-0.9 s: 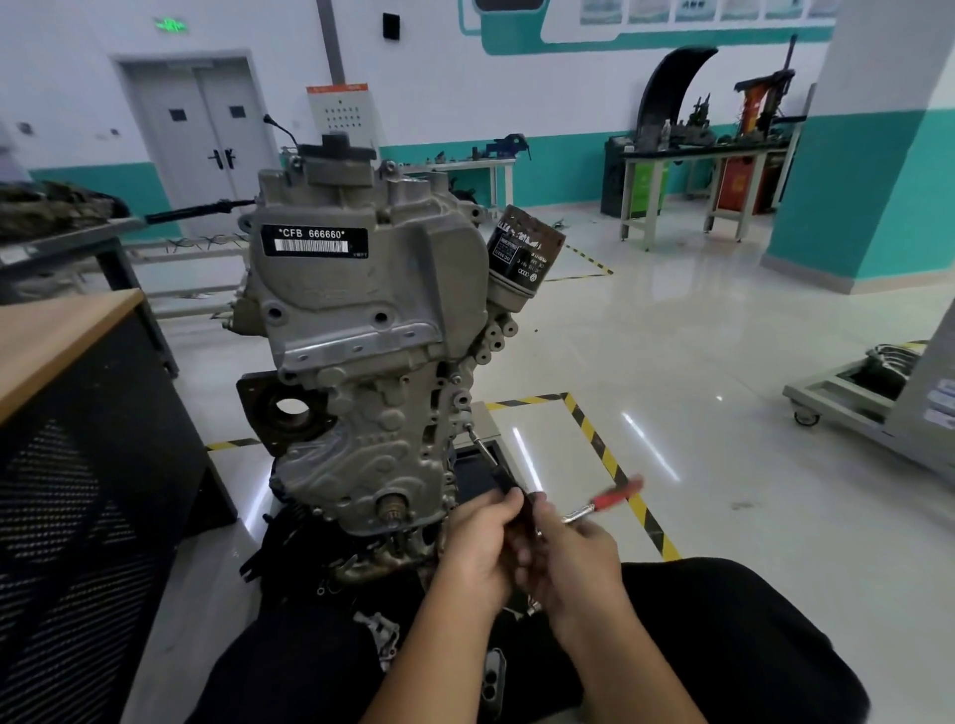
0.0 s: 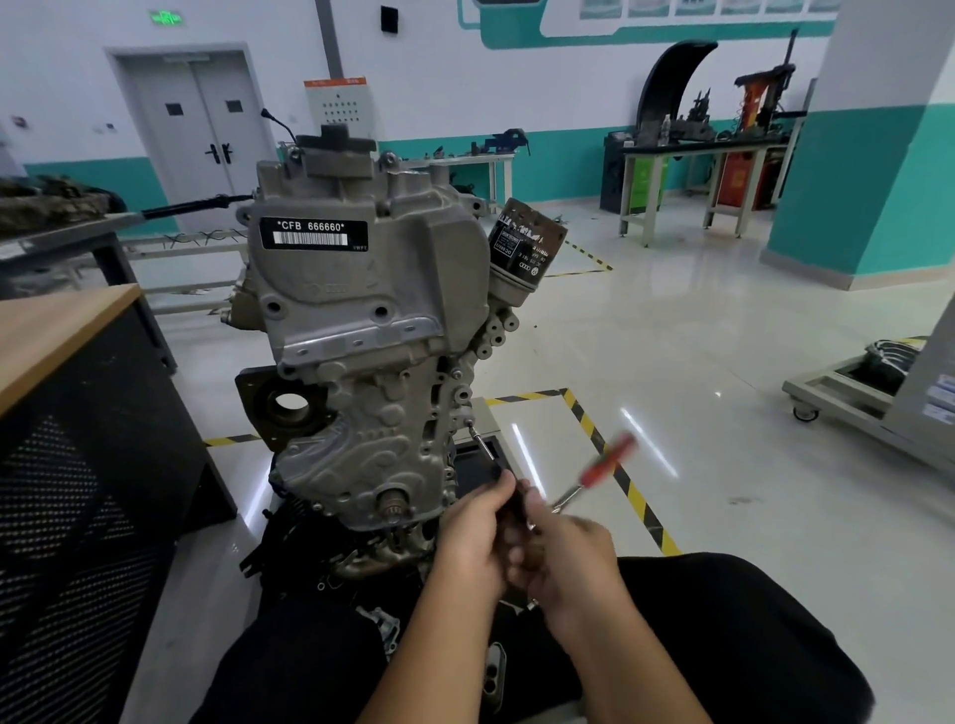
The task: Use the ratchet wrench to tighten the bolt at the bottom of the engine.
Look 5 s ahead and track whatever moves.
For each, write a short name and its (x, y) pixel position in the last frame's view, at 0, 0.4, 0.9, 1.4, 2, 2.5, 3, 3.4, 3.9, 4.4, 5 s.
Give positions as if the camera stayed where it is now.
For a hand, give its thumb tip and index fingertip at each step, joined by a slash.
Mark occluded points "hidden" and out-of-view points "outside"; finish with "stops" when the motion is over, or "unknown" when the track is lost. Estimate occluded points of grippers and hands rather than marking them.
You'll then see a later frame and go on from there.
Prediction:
red-handled ratchet wrench: (582, 484) (585, 514) (592, 523) (592, 508) (585, 476) (590, 514) (590, 493) (607, 531) (599, 518) (592, 505) (585, 512)
left hand: (522, 480)/(532, 491) (517, 475)/(531, 486) (510, 496)/(519, 488) (527, 492)/(529, 498) (531, 486)/(541, 495) (532, 482)/(540, 487) (523, 478)/(533, 485) (520, 485)/(536, 491) (511, 485)/(520, 489) (506, 491)/(525, 490) (518, 472)/(531, 488)
right hand: (536, 483)/(528, 503) (524, 495)/(510, 504) (544, 495)/(524, 511) (545, 496)/(537, 513) (539, 492)/(533, 521) (543, 493)/(537, 534) (550, 489)/(545, 510) (564, 493)/(542, 511) (547, 505)/(522, 518) (535, 503)/(530, 523) (532, 501)/(524, 507)

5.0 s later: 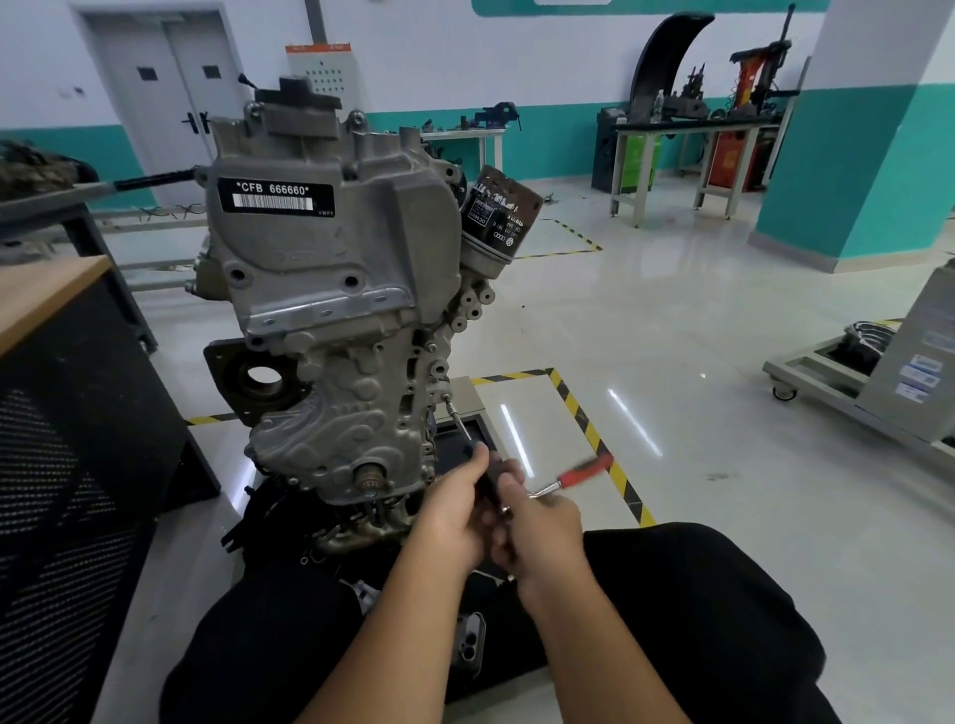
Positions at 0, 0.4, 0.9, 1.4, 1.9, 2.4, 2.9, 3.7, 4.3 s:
red-handled ratchet wrench: (558, 484) (551, 506) (548, 504) (556, 489) (559, 511) (548, 519) (454, 487) outside outside
black-handled socket driver: (479, 454) (476, 457) (479, 457) (477, 452) (475, 476) (465, 496) (372, 517) outside outside
left hand: (493, 445)/(506, 461) (492, 453)/(506, 465) (484, 464)/(502, 467) (497, 459)/(500, 469) (463, 451)/(476, 454) (418, 439)/(435, 444) (348, 493)/(378, 486) outside outside
right hand: (506, 473)/(498, 479) (501, 481)/(492, 476) (501, 485)/(487, 485) (495, 488)/(489, 503) (493, 513)/(492, 524) (480, 516)/(484, 531) (393, 530)/(384, 515) outside outside

